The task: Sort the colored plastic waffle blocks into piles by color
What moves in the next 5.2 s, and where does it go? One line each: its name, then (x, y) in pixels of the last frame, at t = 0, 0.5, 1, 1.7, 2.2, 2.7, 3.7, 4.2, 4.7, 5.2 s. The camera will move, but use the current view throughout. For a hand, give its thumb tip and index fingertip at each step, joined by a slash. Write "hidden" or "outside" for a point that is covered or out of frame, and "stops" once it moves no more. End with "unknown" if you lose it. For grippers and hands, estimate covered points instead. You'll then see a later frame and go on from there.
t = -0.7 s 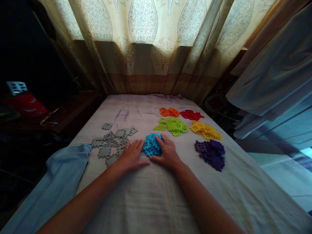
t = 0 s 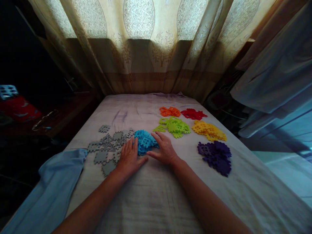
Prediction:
pile of blue waffle blocks: (145, 141) (142, 136) (143, 128) (144, 117) (143, 119) (146, 118) (144, 120) stops
pile of gray waffle blocks: (110, 149) (110, 149) (110, 149) (110, 149) (110, 149) (110, 149) (112, 155) (114, 154) (119, 161) (137, 177)
left hand: (145, 156)/(137, 139) (142, 148)/(136, 134) (145, 134)/(136, 122) (147, 121)/(138, 112) (135, 116)/(131, 114) (145, 124)/(143, 117) (125, 134)/(123, 128) (111, 149)/(105, 141) (123, 153)/(119, 143) (139, 164)/(135, 150)
right hand: (147, 153)/(149, 135) (147, 145)/(144, 128) (147, 137)/(150, 121) (146, 135)/(150, 120) (145, 136)/(147, 121) (144, 136)/(144, 124) (142, 138)/(137, 134) (112, 133)/(119, 127) (122, 147)/(123, 141) (153, 156)/(148, 150)

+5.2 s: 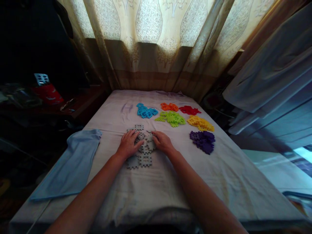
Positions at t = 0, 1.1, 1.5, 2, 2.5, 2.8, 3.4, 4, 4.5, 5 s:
pile of gray waffle blocks: (142, 147) (146, 142) stops
gray square waffle block: (145, 161) (147, 150) (152, 146) (173, 141) (171, 141) (174, 143) hidden hidden hidden hidden
solid gray waffle block: (133, 162) (133, 162) (133, 162) (138, 157) (140, 156) (145, 162) (162, 142) (176, 140) (175, 142) hidden
left hand: (143, 141)/(140, 133) (135, 142)/(136, 142) (137, 158)/(134, 147) (136, 155)/(134, 151) (131, 145)/(131, 148) (136, 145)/(136, 149) (138, 146)/(138, 145) stops
right hand: (154, 137)/(150, 132) (148, 156)/(148, 154) (153, 145)/(152, 147) (180, 136)/(178, 138) (174, 136)/(171, 137) (148, 150)/(148, 151) (164, 140)/(162, 142) (179, 137)/(178, 140) (176, 139)/(175, 137) (157, 148)/(162, 140)

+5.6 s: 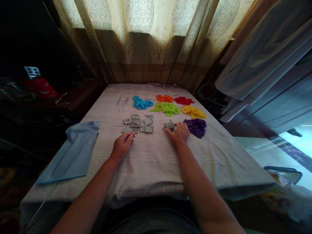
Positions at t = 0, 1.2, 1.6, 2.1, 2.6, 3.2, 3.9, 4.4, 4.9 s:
gray square waffle block: (149, 129) (150, 130) (162, 126) (163, 127) (164, 127) (164, 127) hidden hidden hidden
gray square waffle block: hidden hidden (143, 129) (143, 129) (143, 129) (144, 132) (145, 132) (154, 125) (167, 125)
right hand: (168, 129)/(174, 125) (150, 133)/(151, 128) (162, 129)/(163, 125) (150, 132)/(150, 126) (142, 134)/(143, 130) (143, 136)/(144, 134) (145, 136)/(148, 129) (153, 129)/(155, 124) (167, 125)/(169, 123)

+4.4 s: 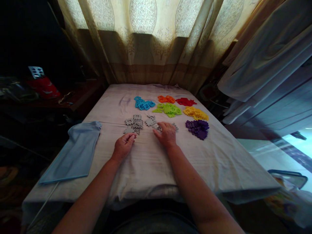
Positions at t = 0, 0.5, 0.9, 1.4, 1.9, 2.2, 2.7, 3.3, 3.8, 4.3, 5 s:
gray square waffle block: (156, 126) (170, 126) hidden hidden hidden hidden hidden hidden hidden hidden hidden
gray square waffle block: (149, 122) (149, 122) (149, 122) (148, 123) (148, 126) (154, 123) (168, 125) (168, 126) hidden hidden hidden
gray waffle block: hidden hidden hidden hidden hidden hidden (135, 131) (135, 132) (134, 131) (139, 131) (166, 126)
left hand: (135, 136)/(136, 136) (135, 136)/(136, 136) (132, 135)/(133, 135) (130, 134)/(132, 135) (131, 134)/(132, 135) (130, 135)/(132, 135) (131, 135)/(132, 135) (126, 133)/(127, 133) (127, 135)/(128, 131) (131, 138)/(131, 131) (129, 139)/(128, 132)
right hand: (155, 130)/(157, 125) (169, 126)/(171, 124) (157, 130)/(156, 125) (146, 126)/(149, 124) (147, 129)/(148, 126) (154, 127)/(154, 123) (169, 125)/(170, 123) (138, 136)/(138, 133) (136, 134)/(137, 134) (142, 128)/(142, 130) (171, 123)/(169, 124)

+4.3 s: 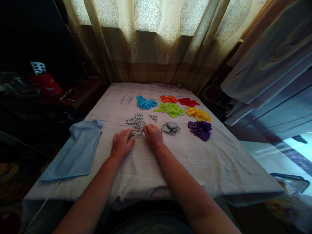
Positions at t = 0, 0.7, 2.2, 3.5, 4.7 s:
gray waffle block: (141, 131) (168, 127) hidden hidden hidden
solid gray waffle block: (131, 135) (131, 134) (164, 128) stops
gray triangular waffle block: (154, 118) (154, 118) (154, 118) (159, 114) hidden
left hand: (132, 138)/(132, 130) (131, 138)/(130, 131) (134, 137)/(133, 126) (123, 123)/(120, 117) (124, 123)/(122, 118)
right hand: (144, 128)/(144, 130) (174, 123)/(172, 124) (167, 126)/(166, 124) (162, 117)/(161, 115) (135, 127)/(135, 124)

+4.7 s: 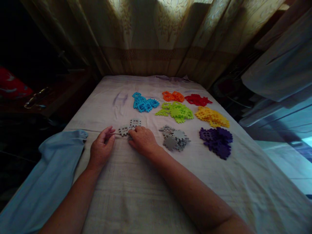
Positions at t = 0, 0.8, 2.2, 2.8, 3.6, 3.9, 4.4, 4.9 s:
gray lattice waffle block: (133, 133) (164, 129) hidden hidden hidden hidden hidden hidden
gray lattice waffle block: hidden (136, 136) (159, 131) (160, 130) hidden hidden hidden hidden
gray window waffle block: (136, 123) (136, 123) (136, 123) (134, 123) (135, 129) (156, 125) (161, 130) hidden
gray window waffle block: (124, 131) (124, 131) (124, 131) (124, 131) (124, 131) (124, 131) (125, 130) (158, 136)
left hand: (114, 136)/(111, 127) (114, 136)/(112, 128) (115, 136)/(113, 128) (115, 136)/(114, 128) (116, 136)/(114, 129) (117, 138)/(116, 128) (124, 134)/(121, 125) (156, 142)/(152, 128)
right hand: (129, 141)/(129, 134) (165, 131)/(162, 124) (160, 132)/(157, 126) (134, 132)/(133, 125) (137, 133)/(140, 130) (154, 128)/(155, 122) (169, 122)/(167, 118) (180, 124)/(179, 119)

